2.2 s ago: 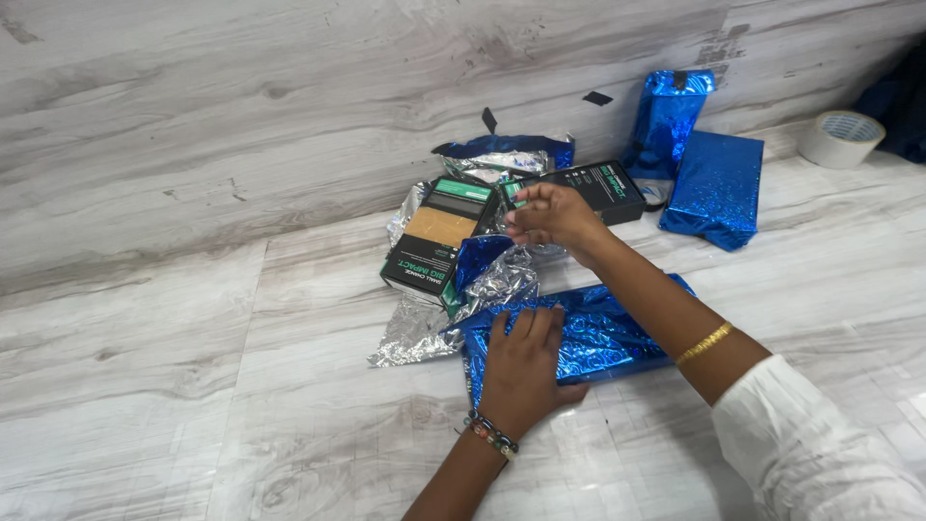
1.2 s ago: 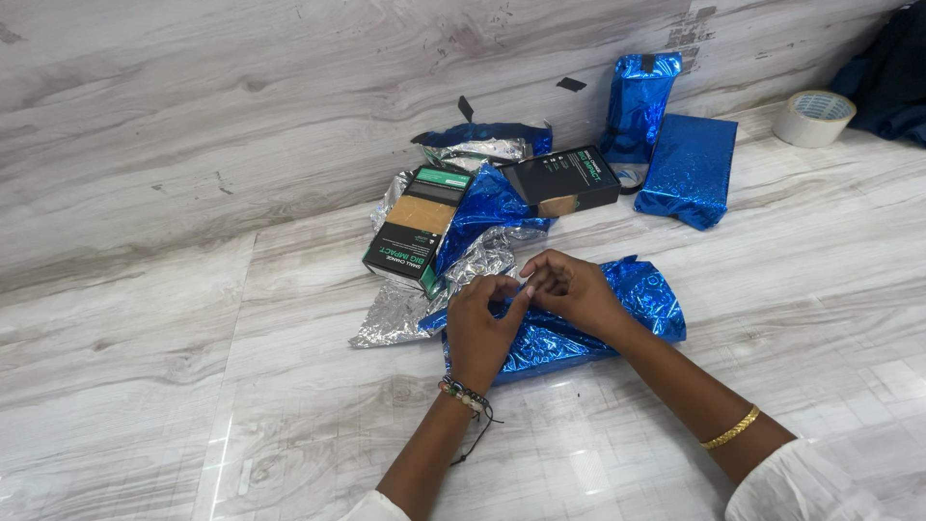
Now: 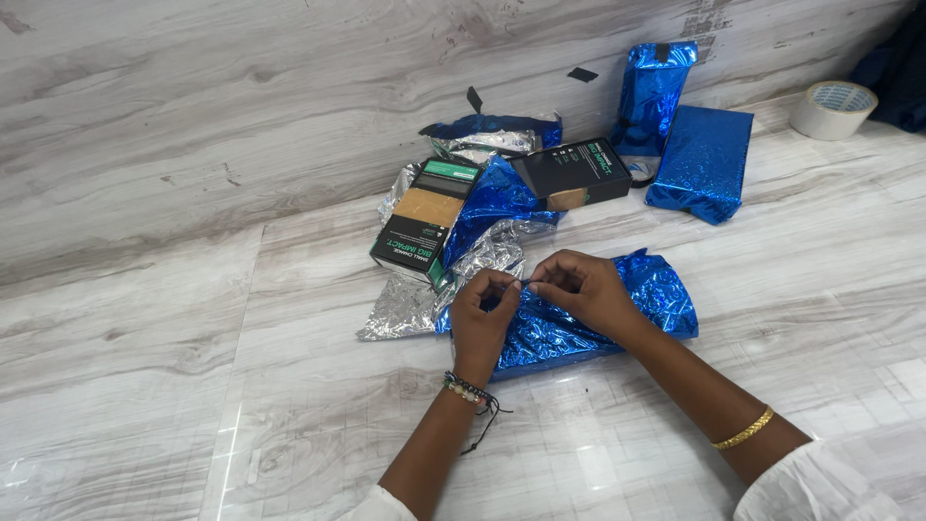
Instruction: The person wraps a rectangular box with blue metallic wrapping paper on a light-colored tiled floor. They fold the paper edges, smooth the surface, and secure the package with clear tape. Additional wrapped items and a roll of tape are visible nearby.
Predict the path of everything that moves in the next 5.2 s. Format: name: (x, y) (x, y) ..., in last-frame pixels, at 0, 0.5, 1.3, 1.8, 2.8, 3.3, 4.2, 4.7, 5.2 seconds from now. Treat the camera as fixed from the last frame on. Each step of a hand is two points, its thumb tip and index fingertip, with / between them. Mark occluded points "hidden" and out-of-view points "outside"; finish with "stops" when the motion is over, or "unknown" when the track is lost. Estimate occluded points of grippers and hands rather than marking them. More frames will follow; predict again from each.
small piece of black tape: (525, 282) (527, 283) (532, 276) (532, 287) (534, 284) (560, 277) (538, 272) (537, 283) (540, 293)
left hand: (519, 285)/(515, 286) (518, 287)/(517, 284) (507, 277)/(460, 244) (522, 288)/(508, 234) (531, 285)/(523, 259) (531, 279)/(523, 262) (557, 384)/(521, 307) (549, 374)/(525, 306) (547, 375)/(525, 306)
right hand: (536, 292)/(538, 281) (537, 295)/(537, 289) (532, 292)/(549, 286) (539, 295)/(541, 282) (536, 291)/(546, 282) (554, 284)/(563, 257) (554, 289)/(554, 267) (543, 280)/(555, 286) (544, 293)/(556, 291)

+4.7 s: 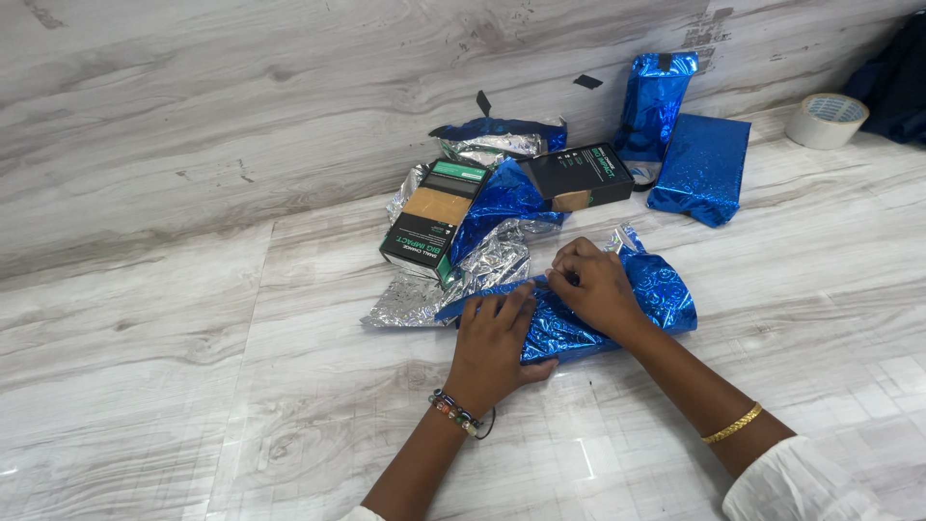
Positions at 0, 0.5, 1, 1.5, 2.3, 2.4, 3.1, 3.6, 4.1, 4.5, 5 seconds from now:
box wrapped in blue metallic paper: (570, 310) (572, 310) (572, 309) (571, 311) (570, 312) (567, 311) (576, 316) (572, 278) (615, 228) (590, 270) (582, 283)
small piece of black tape: (541, 279) (544, 290) (546, 293) (552, 293) (549, 296) (549, 290) hidden hidden (573, 273) (555, 313) (552, 317)
left hand: (553, 368)/(531, 301) (551, 369)/(531, 301) (550, 371)/(530, 307) (550, 371)/(528, 308) (551, 370)/(529, 304) (551, 367)/(529, 302) (610, 372)/(580, 270) (615, 313)/(581, 232) (597, 289)/(521, 216) (546, 279)/(530, 242) (554, 273)/(544, 252)
right hand: (548, 276)/(559, 283) (548, 290)/(560, 288) (550, 302)/(572, 296) (562, 297)/(584, 257) (544, 302)/(563, 243) (562, 282)/(576, 248) (616, 291)/(616, 279) (688, 239)/(712, 216) (637, 254)/(657, 195) (615, 288)/(646, 206) (619, 288)/(644, 237)

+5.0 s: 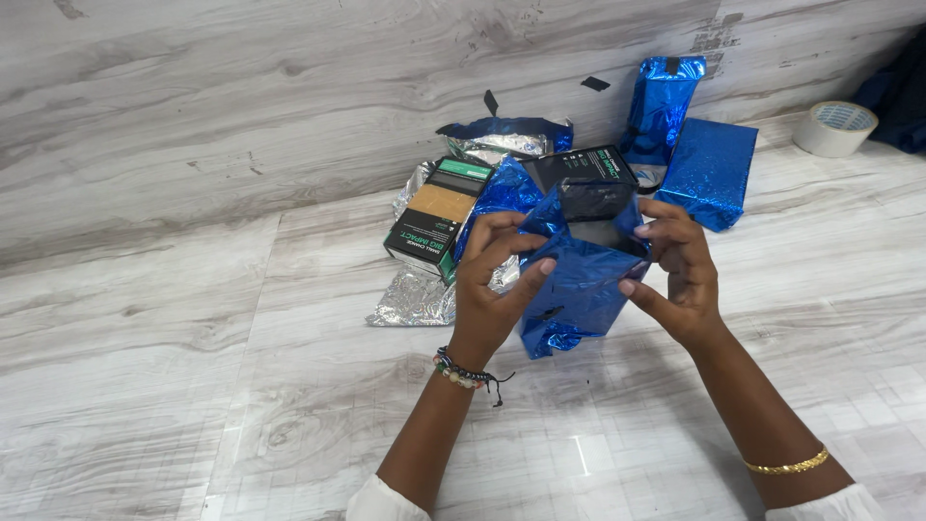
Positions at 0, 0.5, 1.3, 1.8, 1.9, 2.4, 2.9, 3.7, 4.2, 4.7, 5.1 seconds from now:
box wrapped in blue metallic paper: (582, 278) (579, 276) (576, 276) (576, 275) (576, 275) (573, 281) (571, 279) stops
left hand: (554, 266)/(545, 245) (551, 257)/(542, 243) (544, 234)/(535, 226) (539, 237)/(531, 202) (537, 239)/(537, 208) (537, 233)/(541, 223) (573, 269)/(568, 214) (557, 236)/(557, 219) (557, 238)/(556, 224) (563, 249)/(561, 224) (558, 237)/(560, 220)
right hand: (618, 284)/(645, 234) (621, 237)/(615, 226) (617, 236)/(615, 216) (614, 230)/(614, 205) (618, 230)/(618, 214) (607, 234)/(603, 212) (603, 218)/(602, 214) (589, 227)/(576, 210) (578, 239)/(583, 221) (578, 229)/(586, 218) (575, 224)/(582, 215)

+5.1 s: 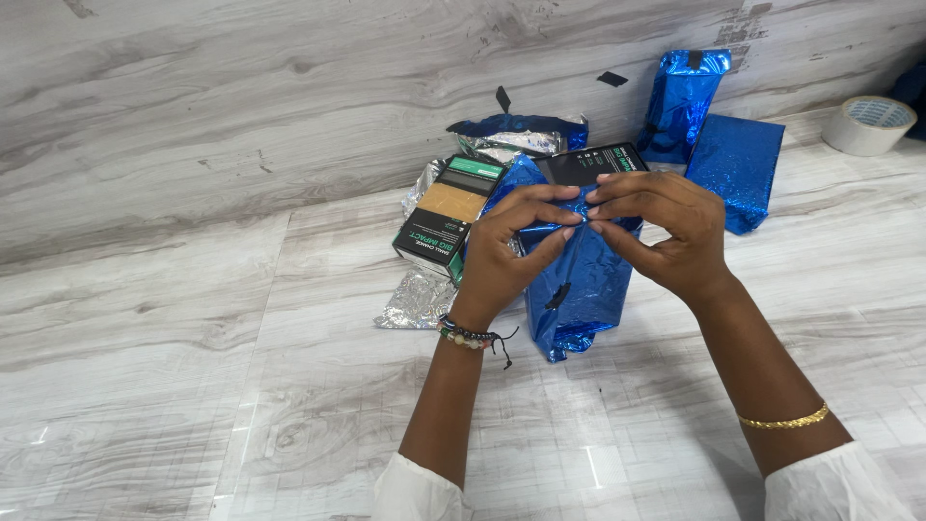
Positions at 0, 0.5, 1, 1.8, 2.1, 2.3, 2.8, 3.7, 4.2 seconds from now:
box wrapped in blue metallic paper: (580, 276) (568, 284) (596, 346) (597, 356) (597, 357) (596, 358) (600, 360) (592, 322) (590, 318)
small piece of black tape: (558, 295) (554, 303) (571, 334) (575, 340) stops
left hand: (572, 237)/(575, 220) (540, 229)/(540, 211) (539, 255)/(538, 245) (536, 254)/(538, 265) (536, 258)/(539, 260) (536, 258)/(530, 255) (536, 264)/(522, 250) (521, 252)/(508, 238) (520, 251)/(505, 237)
right hand: (590, 224)/(598, 215) (566, 232)/(566, 205) (558, 258)/(556, 245) (558, 267)/(558, 260) (559, 267)/(559, 260) (559, 269)/(559, 262) (555, 264)/(559, 255) (608, 76)/(602, 84) (610, 75)/(607, 80)

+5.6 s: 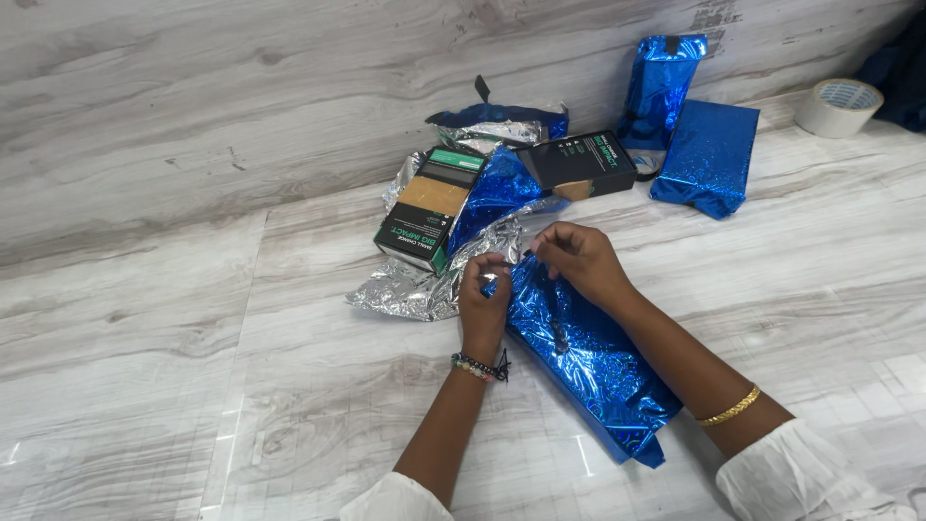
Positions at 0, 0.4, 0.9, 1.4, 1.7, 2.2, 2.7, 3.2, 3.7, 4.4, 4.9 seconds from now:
box wrapped in blue metallic paper: (589, 355) (587, 360) (587, 361) (587, 361) (587, 361) (588, 362) (587, 359) (588, 355) (587, 343) (584, 324) (595, 314)
small piece of black tape: (558, 336) (558, 336) (558, 336) (558, 336) (558, 336) (558, 336) (558, 336) (558, 336) (558, 336) (557, 298) (560, 277)
small piece of black tape: (530, 253) (515, 265) (517, 266) (521, 269) (523, 271) (525, 277) (527, 275) (530, 280) (526, 265) (545, 236) hidden
left hand: (509, 271)/(502, 259) (510, 275)/(490, 249) (509, 274)/(512, 257) (509, 272)/(515, 266) (509, 271)/(515, 265) (523, 275)/(515, 270) (525, 277)/(517, 269) (525, 278)/(517, 270) (474, 262)/(493, 251) (514, 304)/(541, 260) (535, 322)/(554, 282)
right hand: (536, 245)/(536, 252) (525, 258)/(531, 267) (529, 265)/(533, 273) (530, 274)/(542, 277) (535, 282)/(547, 280) (533, 294)/(550, 288) (532, 278)/(554, 259) (540, 284)/(548, 261) (553, 259)/(546, 239) (577, 239)/(566, 225) (576, 238)/(574, 244)

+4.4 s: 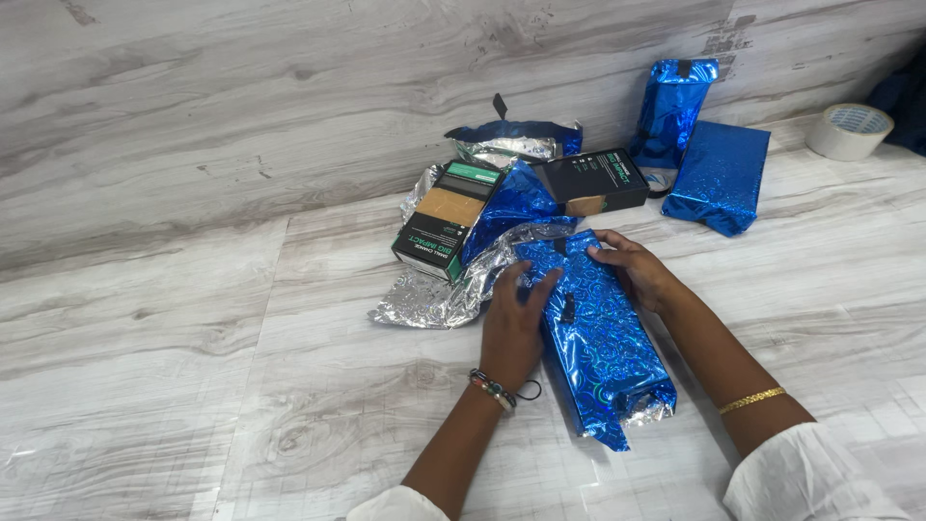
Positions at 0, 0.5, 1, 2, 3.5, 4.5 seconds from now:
box wrapped in blue metallic paper: (596, 333) (608, 324) (582, 250) (560, 269) (566, 278) (561, 267)
small piece of black tape: (569, 308) (573, 288) hidden hidden hidden hidden
left hand: (529, 311)/(556, 269) (549, 328)/(569, 290) (555, 286)/(526, 249) (545, 272)/(495, 234) (554, 298)/(544, 275) (543, 269)/(528, 251)
right hand: (591, 249)/(581, 236) (591, 248)/(588, 255) (684, 172)/(607, 184) (611, 263)/(638, 237) (614, 214)/(622, 203) (635, 267)/(646, 219)

